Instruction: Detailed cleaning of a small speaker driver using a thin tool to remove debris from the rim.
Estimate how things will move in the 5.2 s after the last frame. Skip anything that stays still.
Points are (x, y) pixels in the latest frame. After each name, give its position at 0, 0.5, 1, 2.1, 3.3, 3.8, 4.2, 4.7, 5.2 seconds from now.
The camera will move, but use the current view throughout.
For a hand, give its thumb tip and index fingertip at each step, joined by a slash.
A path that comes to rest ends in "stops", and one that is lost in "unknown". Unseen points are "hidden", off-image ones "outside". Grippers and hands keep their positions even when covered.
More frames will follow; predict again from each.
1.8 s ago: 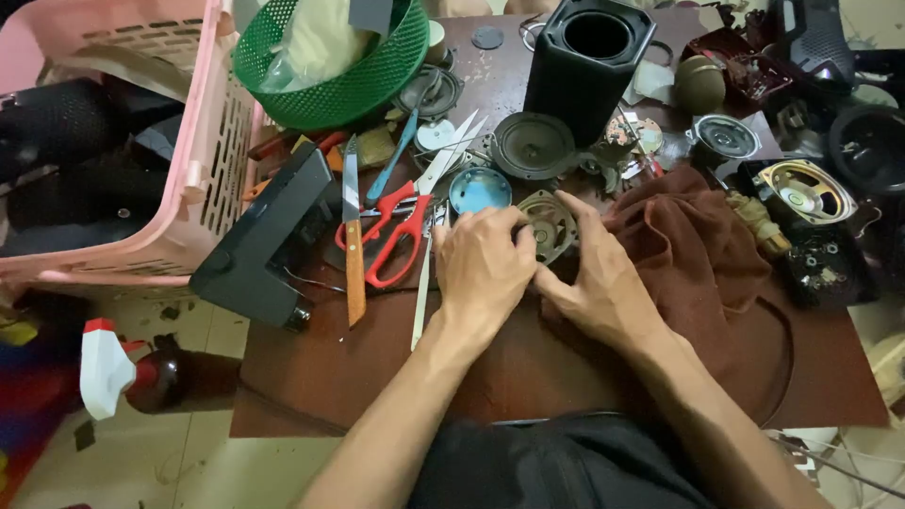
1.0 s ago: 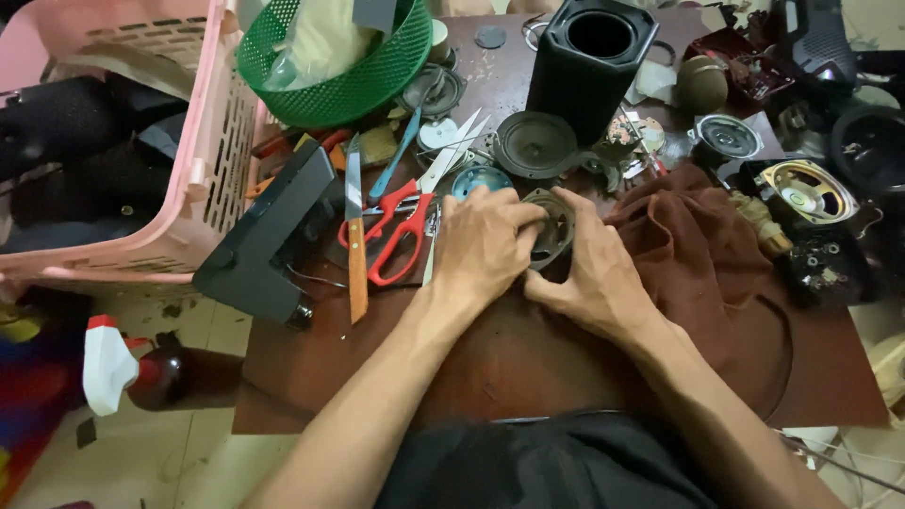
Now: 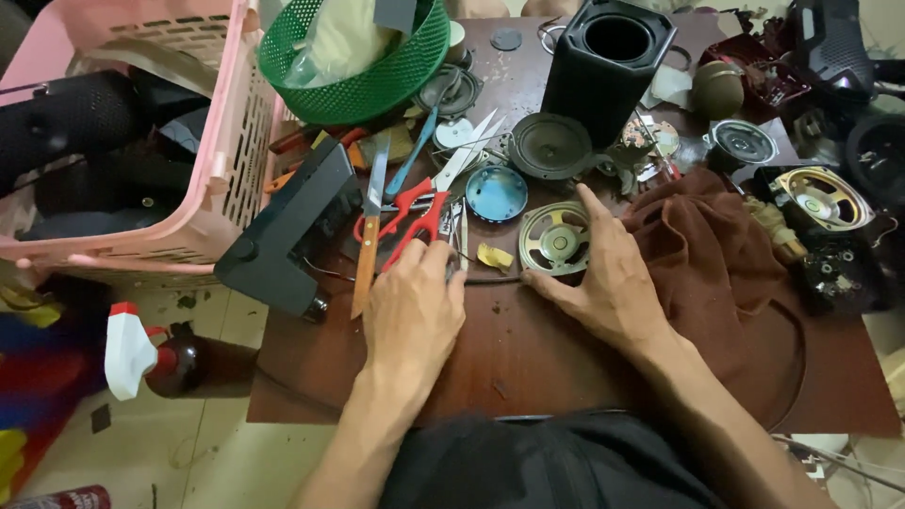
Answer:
wooden-handled knife: (371, 229) (383, 183) (465, 297) (504, 312) (512, 320) (531, 312) (533, 323) (479, 301) (472, 300)
left hand: (460, 280)/(451, 257) (401, 244)/(395, 225) (466, 277)/(493, 236) (557, 271)/(539, 265) (541, 274)/(551, 254) (549, 265)/(559, 248) (559, 263)/(564, 245) (536, 252)/(542, 242) (540, 277)/(546, 251)
right hand: (521, 280)/(582, 180) (526, 278)/(587, 178) (521, 275)/(584, 196) (542, 275)/(579, 193) (532, 282)/(576, 197) (546, 271)/(577, 196) (552, 271)/(577, 199) (535, 275)/(592, 189) (580, 248)/(573, 187)

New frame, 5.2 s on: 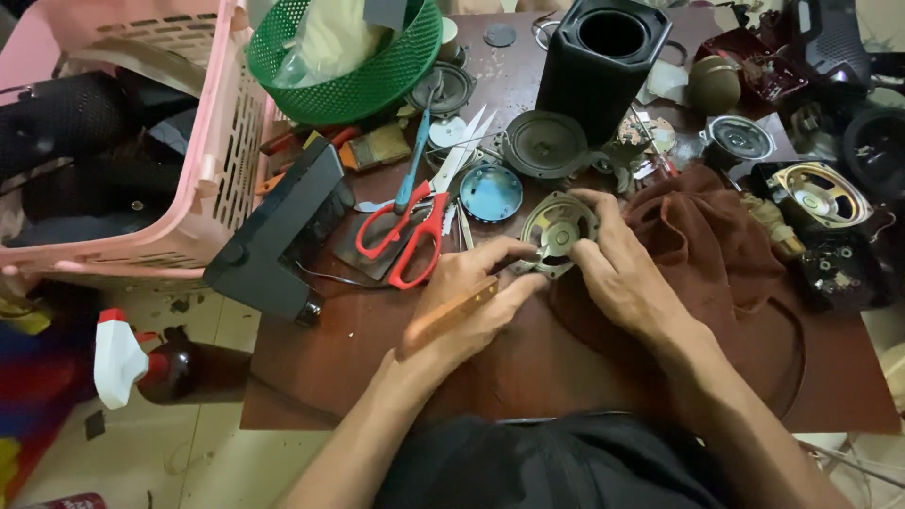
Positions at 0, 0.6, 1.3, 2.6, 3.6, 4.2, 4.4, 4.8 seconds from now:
wooden-handled knife: (467, 304) (465, 293) (488, 317) (493, 334) (482, 305) (483, 309) (488, 308) (471, 310)
left hand: (536, 279)/(541, 253) (519, 250)/(539, 248) (520, 261)/(530, 262) (523, 267)/(538, 260) (527, 257)/(539, 251) (529, 263)/(539, 258) (527, 261)/(539, 256) (520, 270)/(532, 264)

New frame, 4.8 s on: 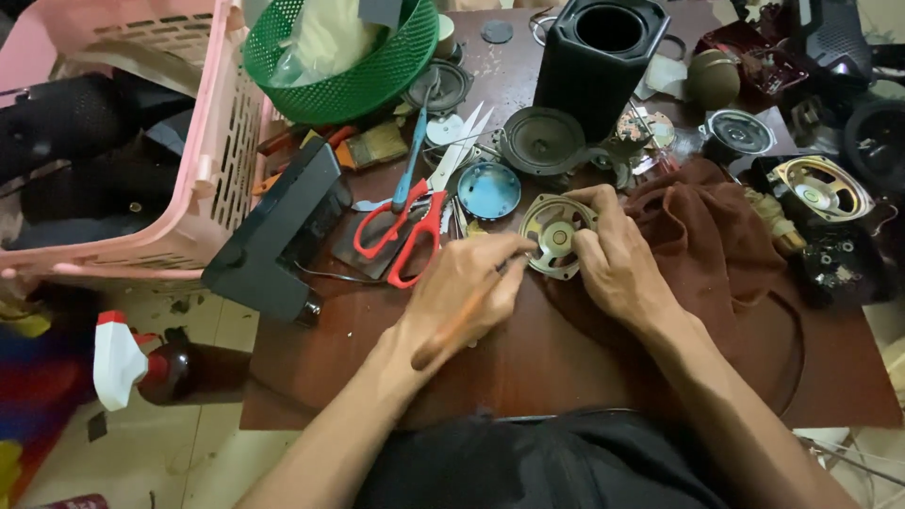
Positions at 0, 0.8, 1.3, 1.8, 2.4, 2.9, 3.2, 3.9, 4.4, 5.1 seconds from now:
wooden-handled knife: (470, 308) (460, 269) (464, 256) (449, 236) (451, 255) (463, 262) (467, 267) (458, 263) (452, 261) (461, 271)
left hand: (518, 267)/(530, 261) (536, 266)/(552, 258) (532, 263)/(546, 258) (522, 254)/(540, 250) (528, 258)/(542, 255) (527, 267)/(540, 263) (533, 264)/(547, 261) (543, 267)/(554, 264) (521, 255)/(533, 255) (521, 260)/(537, 252)

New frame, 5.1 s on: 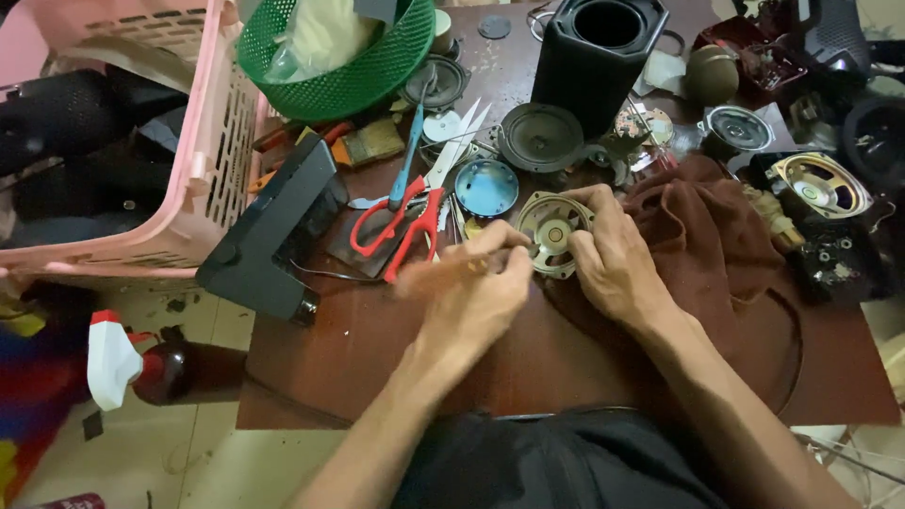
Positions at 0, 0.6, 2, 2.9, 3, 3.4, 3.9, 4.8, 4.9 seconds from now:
wooden-handled knife: (458, 269) (495, 302) (473, 310) (469, 288) (487, 313) (488, 277) (488, 281) (467, 289) (462, 290)
left hand: (518, 257)/(535, 250) (520, 244)/(530, 235) (514, 256)/(516, 253) (523, 254)/(525, 252) (527, 259)/(526, 258) (534, 261)/(535, 255) (530, 252)/(531, 251) (536, 265)/(546, 261) (523, 260)/(531, 254)
right hand: (580, 235)/(563, 201) (580, 227)/(594, 206) (528, 272)/(555, 189) (518, 263)/(564, 193) (519, 268)/(568, 200) (524, 268)/(570, 202) (547, 278)/(585, 205) (535, 275)/(573, 180) (529, 276)/(574, 182)

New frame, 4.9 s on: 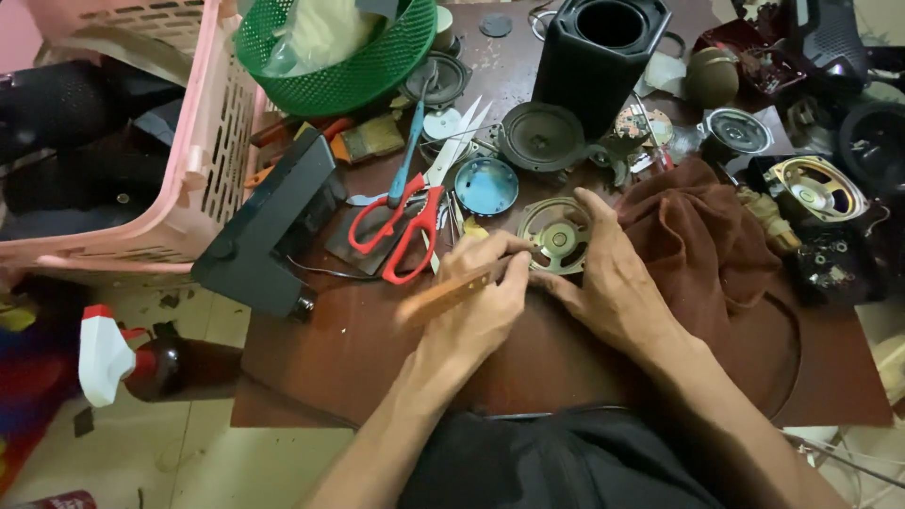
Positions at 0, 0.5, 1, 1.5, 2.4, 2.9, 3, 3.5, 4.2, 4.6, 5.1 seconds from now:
small metal speaker frame: (556, 236) (554, 236) (560, 233) (566, 232) (583, 214) (562, 250) (559, 255) (547, 242) (551, 244) stops
wooden-handled knife: (461, 288) (470, 281) (449, 274) (476, 280) (442, 277) (448, 284) (447, 291) (432, 304) (447, 280) (454, 257) (441, 221)
left hand: (523, 259)/(531, 253) (522, 270)/(531, 265) (523, 254)/(533, 254) (545, 259)/(555, 258) (528, 226)/(534, 221) (519, 254)/(522, 252) (518, 256)/(524, 253) (502, 252)/(509, 251) (501, 252)/(514, 246) (501, 259)/(501, 262) (521, 220)/(529, 220)
right hand: (528, 275)/(575, 181) (532, 280)/(577, 175) (540, 272)/(584, 176) (543, 272)/(590, 196) (567, 241)/(635, 170) (592, 231)/(571, 198) (586, 216)/(562, 204) (517, 278)/(558, 188) (518, 269)/(562, 199) (515, 269)/(558, 199) (532, 275)/(555, 205)

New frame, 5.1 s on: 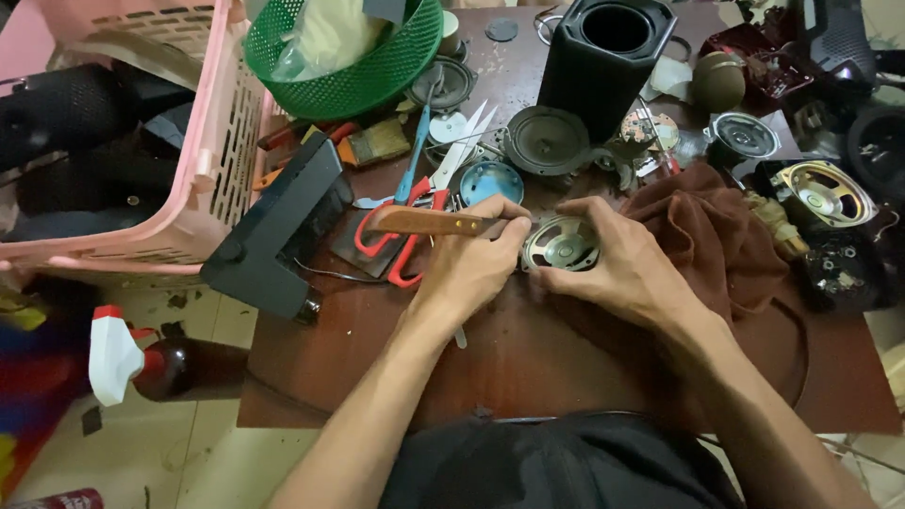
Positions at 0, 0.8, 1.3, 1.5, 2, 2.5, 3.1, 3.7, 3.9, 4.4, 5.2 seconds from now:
wooden-handled knife: (447, 223) (458, 219) (452, 224) (456, 224) (458, 223) (461, 223) (460, 238) (456, 250) (464, 261) (487, 321) (504, 337)
left hand: (527, 223)/(535, 223) (530, 222)/(538, 221) (525, 225)/(534, 224) (532, 222)/(542, 222) (535, 221)/(541, 220) (536, 222)/(542, 221) (534, 228)/(544, 227) (528, 231)/(535, 231) (525, 240)/(532, 245) (527, 267)/(531, 261) (521, 276)/(517, 278)

